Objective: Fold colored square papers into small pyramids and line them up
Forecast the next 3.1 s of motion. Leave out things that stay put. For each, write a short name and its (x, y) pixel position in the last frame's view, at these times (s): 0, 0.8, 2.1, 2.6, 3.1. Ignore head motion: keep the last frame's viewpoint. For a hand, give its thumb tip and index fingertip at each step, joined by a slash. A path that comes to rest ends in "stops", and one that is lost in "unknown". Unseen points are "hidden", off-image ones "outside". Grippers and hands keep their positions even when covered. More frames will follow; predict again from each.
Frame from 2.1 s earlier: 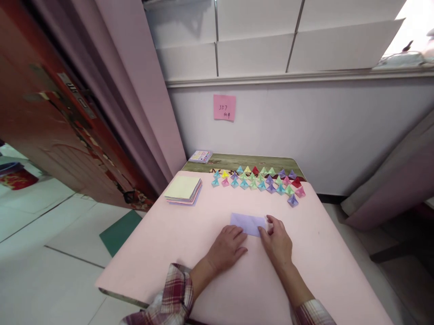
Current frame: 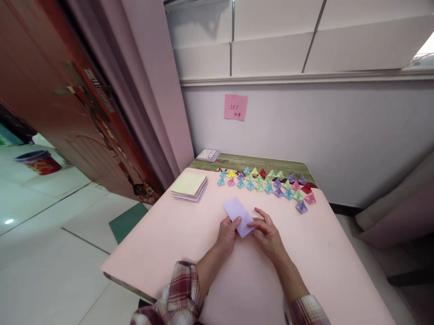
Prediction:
lavender origami paper: (239, 217) (239, 214) (244, 222) (246, 225) (246, 230)
left hand: (242, 217)/(244, 214) (237, 215)/(243, 214) (245, 222)/(249, 224) (228, 212)/(239, 214) (228, 214)/(244, 219)
right hand: (253, 231)/(248, 226) (252, 228)/(247, 224) (258, 222)/(255, 230) (258, 222)/(258, 231) (252, 225)/(251, 229)

